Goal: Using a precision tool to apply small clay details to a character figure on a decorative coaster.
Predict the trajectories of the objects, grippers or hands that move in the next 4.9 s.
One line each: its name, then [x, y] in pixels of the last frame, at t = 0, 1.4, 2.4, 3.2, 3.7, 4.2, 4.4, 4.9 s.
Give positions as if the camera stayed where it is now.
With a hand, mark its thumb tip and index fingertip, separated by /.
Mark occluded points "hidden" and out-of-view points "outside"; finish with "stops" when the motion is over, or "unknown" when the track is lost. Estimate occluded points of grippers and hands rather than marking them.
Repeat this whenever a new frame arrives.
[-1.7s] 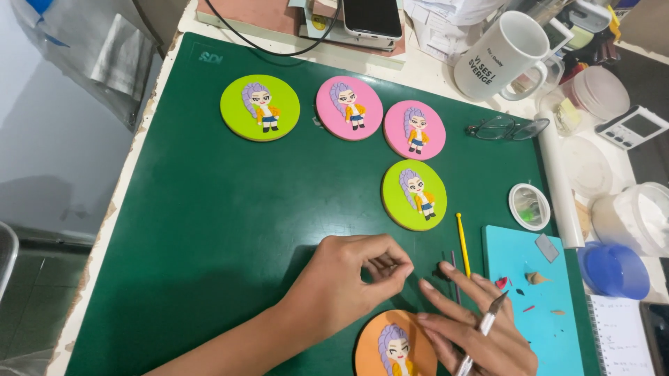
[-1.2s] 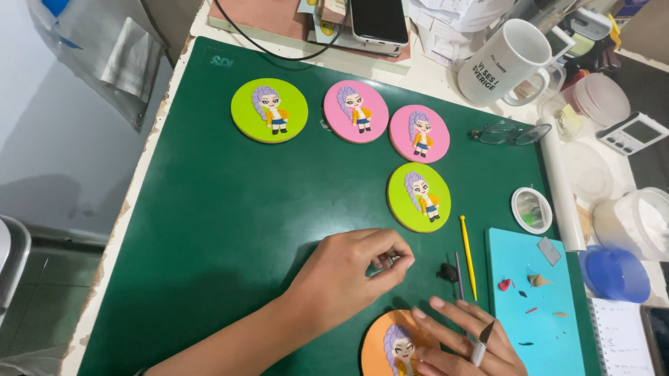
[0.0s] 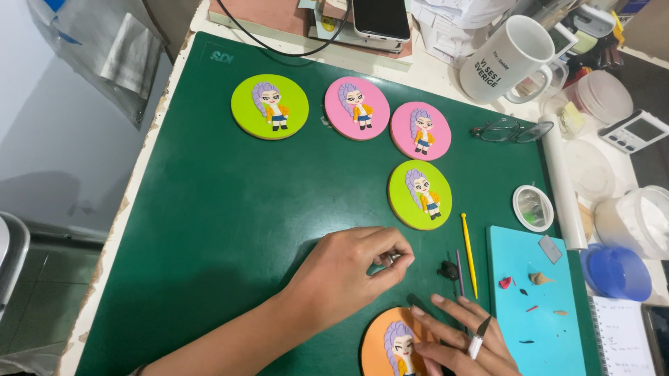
silver craft knife: [475, 348] [500, 336] [498, 337] [499, 345] [476, 351] [468, 350] [468, 351] [496, 360]
small white clay lump: [389, 258] hidden hidden [410, 257] [407, 258] [406, 246] [404, 246] [401, 243]
left hand: [404, 260]/[401, 261] [434, 316]/[436, 316] [421, 314]/[424, 314] [415, 269]/[415, 260] [416, 268]/[400, 270] [405, 252]/[416, 242] [398, 251]/[413, 242] [396, 248]/[407, 242]
right hand: [422, 353]/[411, 345] [454, 321]/[429, 319] [443, 324]/[433, 316] [442, 339]/[437, 326] [414, 347]/[411, 352] [414, 334]/[405, 338] [413, 335]/[404, 339] [448, 371]/[437, 357]

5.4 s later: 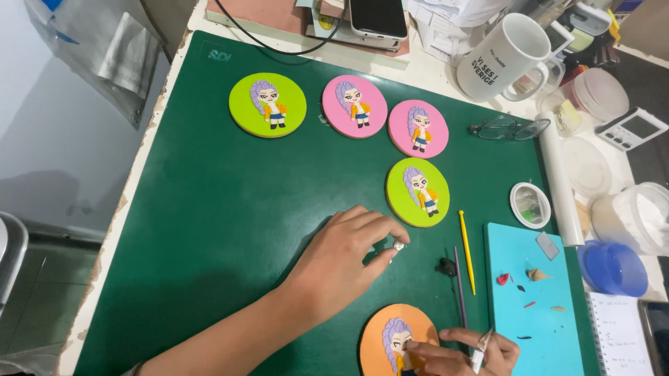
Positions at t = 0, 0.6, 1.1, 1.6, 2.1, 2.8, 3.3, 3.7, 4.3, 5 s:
silver craft knife: [479, 355] [510, 336] [461, 281] [467, 278] [483, 277] [477, 294] [474, 294] [473, 297] [472, 297] [477, 294]
small white clay lump: [399, 245] [392, 256] stops
black clay lump: [446, 266] [446, 266] [445, 250] [437, 249] stops
thin purple stick tool: [460, 290] [460, 290] [460, 290] [460, 290] [453, 293] [476, 339] stops
left hand: [393, 251]/[402, 245] [387, 252]/[408, 244] [385, 249]/[405, 243] [387, 248]/[406, 247] [401, 261]/[416, 257] [417, 271]/[409, 267] [423, 273]/[421, 272] stops
right hand: [458, 351]/[430, 357] [476, 300]/[473, 292] [459, 256]/[448, 251] [453, 253]/[446, 251] [450, 255]/[449, 254] [438, 270]/[434, 271] [431, 274]/[433, 276] [432, 272]/[429, 275] [433, 273]/[432, 280] [441, 272]/[443, 282]

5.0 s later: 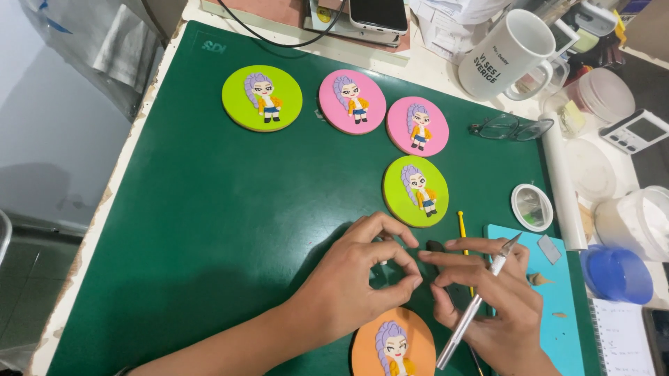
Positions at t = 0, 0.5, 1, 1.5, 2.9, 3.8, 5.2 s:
silver craft knife: [476, 302] [478, 301] [476, 307] [475, 308] [481, 306] [483, 305] [490, 297]
left hand: [416, 278]/[412, 280] [418, 277]/[414, 278] [422, 280]/[417, 281] [423, 280]/[419, 282] [417, 273]/[417, 275] [418, 269]/[417, 270] [414, 264]/[418, 268]
right hand: [437, 278]/[439, 288] [443, 275]/[439, 284] [433, 277]/[431, 281] [438, 276]/[433, 284] [441, 277]/[442, 281] [440, 275]/[439, 274] [439, 276]/[450, 272]

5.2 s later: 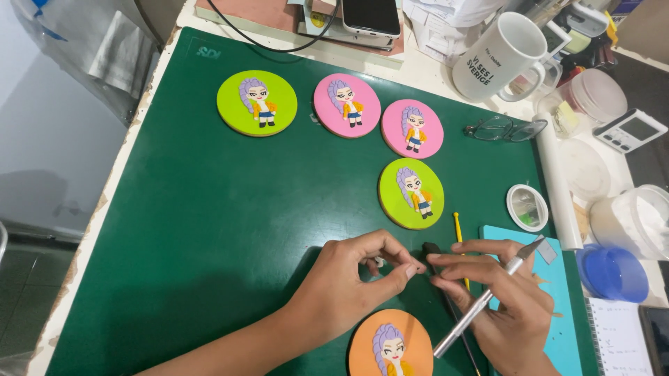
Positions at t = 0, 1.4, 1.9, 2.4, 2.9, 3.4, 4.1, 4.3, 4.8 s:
silver craft knife: [485, 299] [471, 290] [472, 289] [474, 290] [487, 299] [487, 300] [502, 301] [524, 343] [502, 370]
tiny black clay piece: [418, 269] [416, 261] [413, 260] [411, 259] [411, 259] [411, 261] [411, 272] [409, 269] [407, 329]
left hand: [410, 267]/[414, 270] [412, 260]/[416, 270] [408, 255]/[432, 255] [408, 255]/[431, 254] [407, 255]/[432, 254] [407, 256]/[415, 269] [412, 267]/[410, 277] [405, 264]/[403, 275] [404, 323]/[395, 328]
right hand: [434, 278]/[446, 274] [470, 257]/[437, 237] [477, 257]/[441, 234] [478, 261]/[442, 237] [481, 262]/[449, 249] [481, 266]/[448, 253] [496, 269]/[465, 255] [490, 321]/[461, 304] [432, 334]/[419, 336]

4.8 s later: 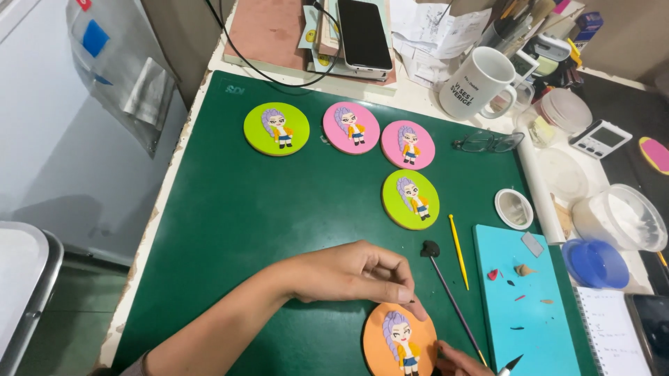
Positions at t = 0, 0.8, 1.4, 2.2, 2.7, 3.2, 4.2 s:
silver craft knife: [508, 368] [475, 365] [472, 361] [471, 360] [484, 356] [459, 364] [448, 364]
left hand: [409, 295]/[402, 303] [405, 285]/[401, 284] [404, 281]/[398, 279] stops
right hand: [439, 337]/[427, 341] [427, 357]/[415, 339] [428, 352]/[417, 337] [425, 345]/[417, 337] [486, 375]/[495, 326] [445, 354]/[437, 343] [438, 352]/[430, 350]

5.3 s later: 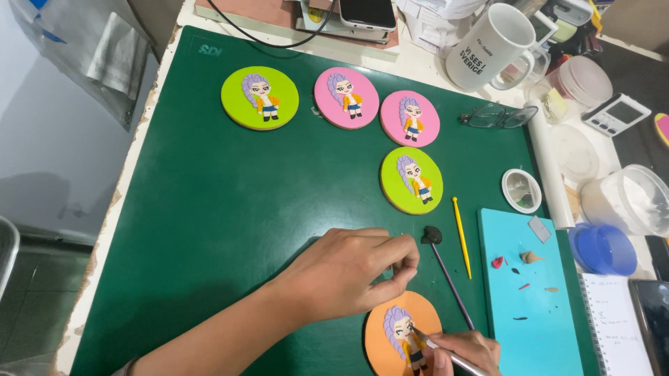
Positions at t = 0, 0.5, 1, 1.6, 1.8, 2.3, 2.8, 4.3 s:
silver craft knife: [450, 355] [454, 353] [442, 347] [438, 346] [438, 346] [439, 343] [443, 322] [451, 327]
left hand: [404, 271]/[398, 270] [402, 271]/[398, 270] [406, 287]/[407, 283] [405, 298]/[406, 292] [406, 294]/[408, 290] [415, 285]/[411, 280] [401, 265]/[399, 264] [401, 267]/[398, 266]
right hand: [438, 337]/[426, 335] [442, 334]/[432, 331] [437, 336]/[424, 326] [434, 335]/[420, 325] [435, 334]/[423, 323] [438, 340]/[425, 320] [441, 335]/[416, 322] [448, 355]/[424, 333]

